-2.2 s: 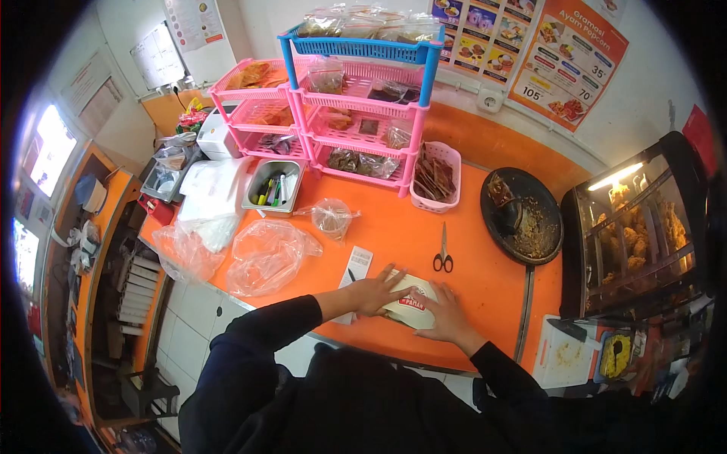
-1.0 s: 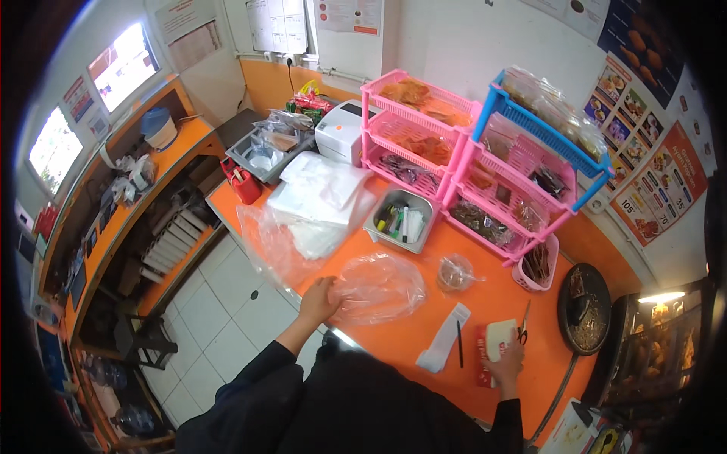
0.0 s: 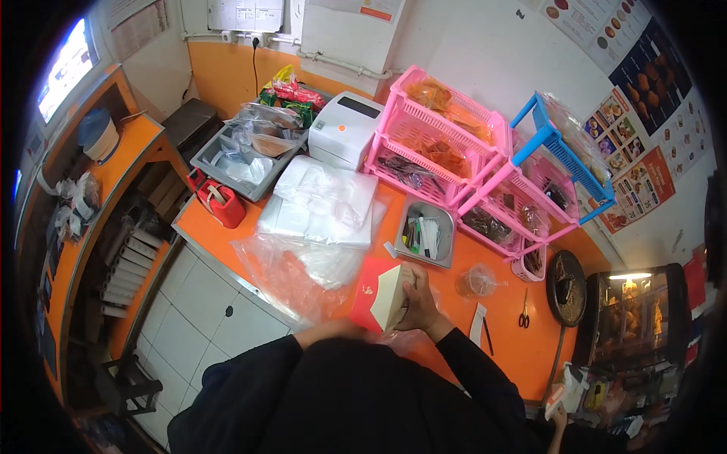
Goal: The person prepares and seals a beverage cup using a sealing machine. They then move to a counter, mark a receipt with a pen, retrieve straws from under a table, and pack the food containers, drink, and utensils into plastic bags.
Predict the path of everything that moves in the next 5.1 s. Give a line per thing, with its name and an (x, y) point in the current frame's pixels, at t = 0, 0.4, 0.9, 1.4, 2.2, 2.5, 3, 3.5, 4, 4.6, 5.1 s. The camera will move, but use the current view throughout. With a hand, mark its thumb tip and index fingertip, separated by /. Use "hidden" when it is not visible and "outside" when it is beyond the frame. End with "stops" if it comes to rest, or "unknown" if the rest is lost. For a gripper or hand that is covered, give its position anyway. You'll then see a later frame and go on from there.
red and cream food box: (379, 295) (399, 301) (403, 301) (388, 297) (391, 303) stops
clear plastic carrier bag: (400, 329) (403, 297) (405, 306) (398, 302) (391, 302) (392, 310) (390, 304) stops
small white and green food box: hidden (545, 378) (545, 378) (545, 378) (545, 378) (545, 378) (545, 378) (542, 356) (530, 355) (513, 366) (503, 371)
left hand: (378, 327)/(380, 315) (371, 277)/(371, 267) (359, 288)/(369, 286) (367, 284)/(371, 258) (357, 323)/(391, 303) (363, 329)/(384, 312) (386, 341)/(382, 322) (511, 373)/(514, 352) (531, 355)/(514, 333) (493, 364)/(514, 363) (492, 389)/(509, 376)
right hand: (381, 318)/(405, 283) (398, 334)/(407, 288) (395, 334)/(409, 289) (382, 330)/(389, 289) (382, 329)/(382, 307) (384, 336)/(388, 312) (515, 355)/(521, 346) (541, 373)/(549, 370) (538, 352)/(545, 348) (524, 369)/(528, 364) (506, 375)/(502, 369)

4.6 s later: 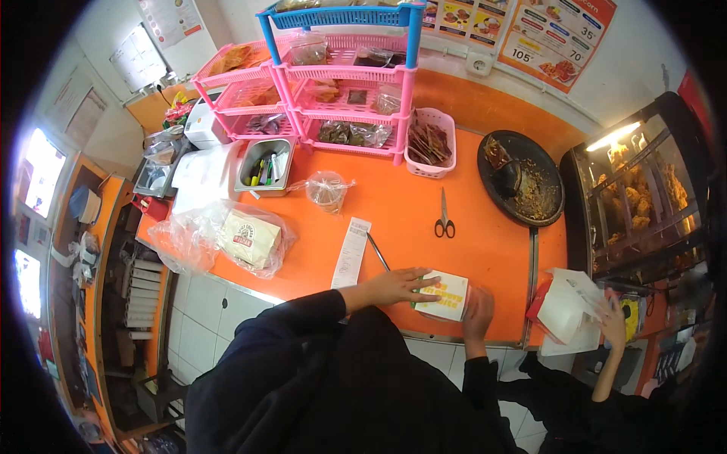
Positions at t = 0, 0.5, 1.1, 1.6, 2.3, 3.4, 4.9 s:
clear plastic carrier bag: (254, 241) (254, 241) (254, 241) (254, 241) (237, 239) (204, 210) (204, 210)
small white and green food box: (443, 295) (433, 303) (410, 300) (419, 317) (237, 221) (256, 235) (256, 235)
small clear plastic packet: hidden hidden hidden hidden hidden (165, 166) (124, 233)
left hand: (412, 295)/(440, 291) (420, 328)/(436, 310) (406, 308)/(407, 297) (414, 312)/(421, 278) (207, 215)/(212, 204) (162, 165)/(162, 162) (122, 231)/(118, 235)
right hand: (472, 299)/(477, 291) (443, 309)/(443, 302) (398, 323)/(417, 284) (421, 318)/(427, 292) (239, 232)/(239, 205) (265, 143)/(271, 144) (275, 132)/(287, 118)

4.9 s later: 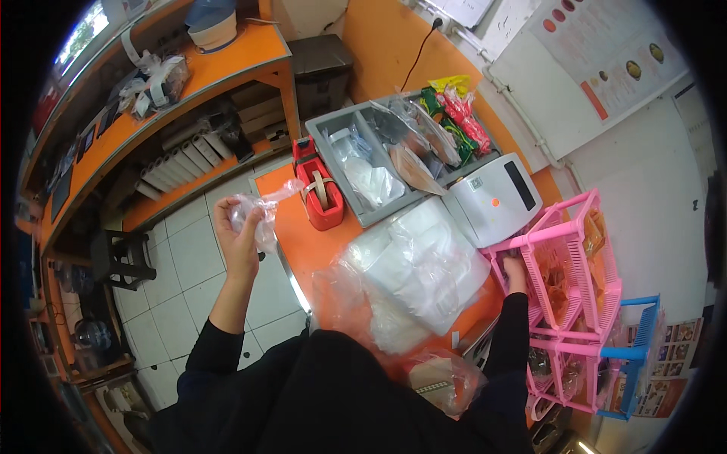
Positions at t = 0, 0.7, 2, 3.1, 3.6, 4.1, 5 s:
small clear plastic packet: (259, 216) (331, 336) (185, 168) hidden hidden hidden hidden
left hand: (258, 207)/(244, 205) (324, 336)/(336, 330) (184, 171)/(190, 165) (220, 136)/(223, 121) stops
right hand: (497, 255)/(511, 248) (331, 388)/(326, 366) (238, 138)/(246, 141) (226, 136)/(237, 132) (226, 152)/(233, 150) (230, 143)/(236, 140) (230, 157)/(235, 157)

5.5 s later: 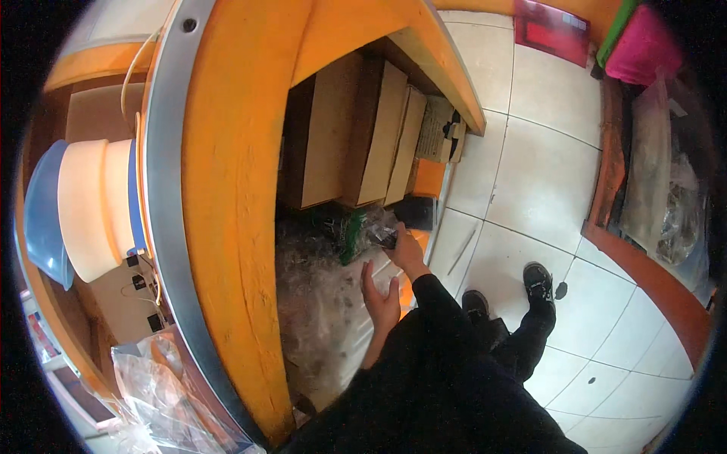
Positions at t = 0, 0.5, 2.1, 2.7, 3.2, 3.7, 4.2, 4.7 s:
bundle of wrapped black straws: (383, 233) (417, 264) (377, 337) (375, 364) (377, 378) (387, 382) (387, 374) (388, 371)
small bunch of loose black straws: (461, 251) (461, 251) (461, 251) (466, 259) (464, 274) (464, 275) (480, 287) (485, 268)
left hand: (396, 279)/(369, 263) (362, 236)/(344, 243) (411, 328)/(408, 327) (396, 360)/(394, 356) (391, 375)/(390, 370) (391, 383)/(391, 378) (385, 375)/(385, 369) (386, 371)/(387, 365)
right hand: (385, 246)/(395, 233) (441, 284)/(442, 274) (465, 235)/(468, 227) (461, 260)/(464, 255) (468, 264)/(468, 259) (477, 252)/(478, 248) (484, 280)/(482, 278) (493, 252)/(492, 249)

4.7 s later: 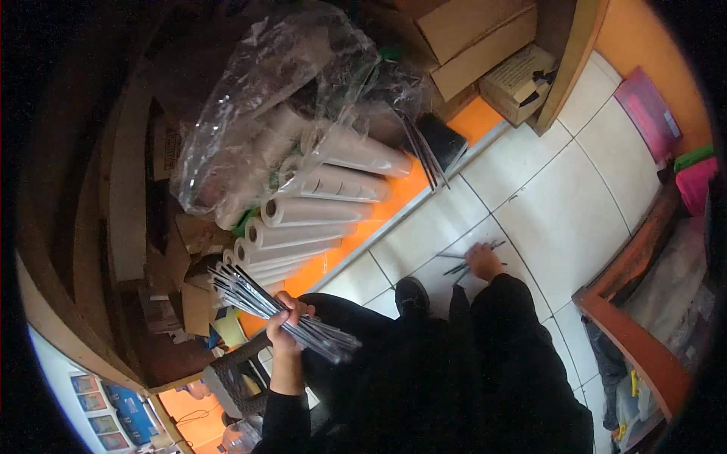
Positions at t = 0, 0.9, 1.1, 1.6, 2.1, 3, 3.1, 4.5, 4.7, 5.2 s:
bundle of wrapped black straws: (284, 314) (406, 126) (430, 141) (590, 344) hidden hidden hidden hidden hidden hidden
small bunch of loose black straws: (473, 261) (440, 177) (494, 212) (601, 369) hidden hidden hidden hidden hidden hidden
left hand: (282, 314)/(288, 306) (389, 146)/(387, 124) (406, 164)/(401, 133) (540, 431)/(577, 326) unknown
right hand: (471, 259)/(472, 255) (431, 183)/(438, 184) (486, 226)/(487, 233) (542, 390)/(560, 359) unknown

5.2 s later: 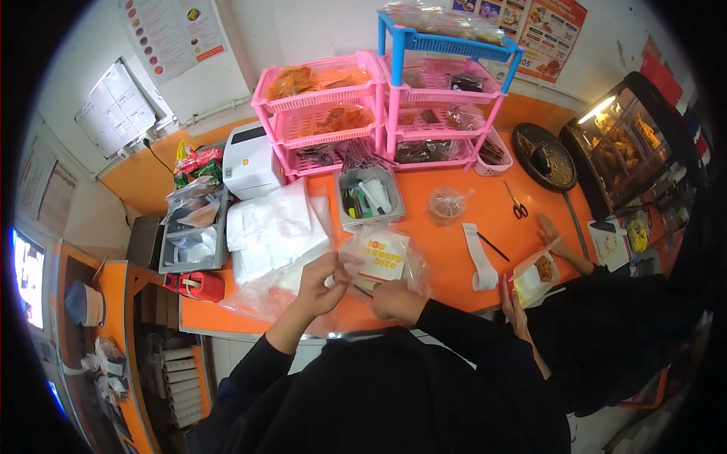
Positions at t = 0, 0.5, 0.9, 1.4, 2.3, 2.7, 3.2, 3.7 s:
clear plastic carrier bag: (384, 263) (382, 267) (382, 267) (382, 267) (364, 269) (371, 256) (381, 263) (390, 267)
paper receipt: (479, 257) (479, 257) (472, 260) (358, 288) (379, 275) (390, 269) (390, 270) (381, 275)
wrapped dark utensil: (362, 289) (378, 270) (378, 270) (378, 270) (378, 270) (378, 270) (378, 270) hidden
left hand: (345, 279)/(339, 283) (329, 272)/(326, 271) (335, 267)/(324, 269) (331, 291)/(327, 292) (364, 265)/(357, 254) (357, 250)/(346, 211) (374, 270)/(385, 248) (372, 264)/(389, 240)
right hand: (380, 305)/(384, 298) (404, 272)/(405, 264) (474, 262)/(484, 257) (350, 317)/(350, 300) (384, 266)/(389, 252) (399, 235)/(399, 228) (399, 248)/(409, 234) (454, 311)/(446, 288)

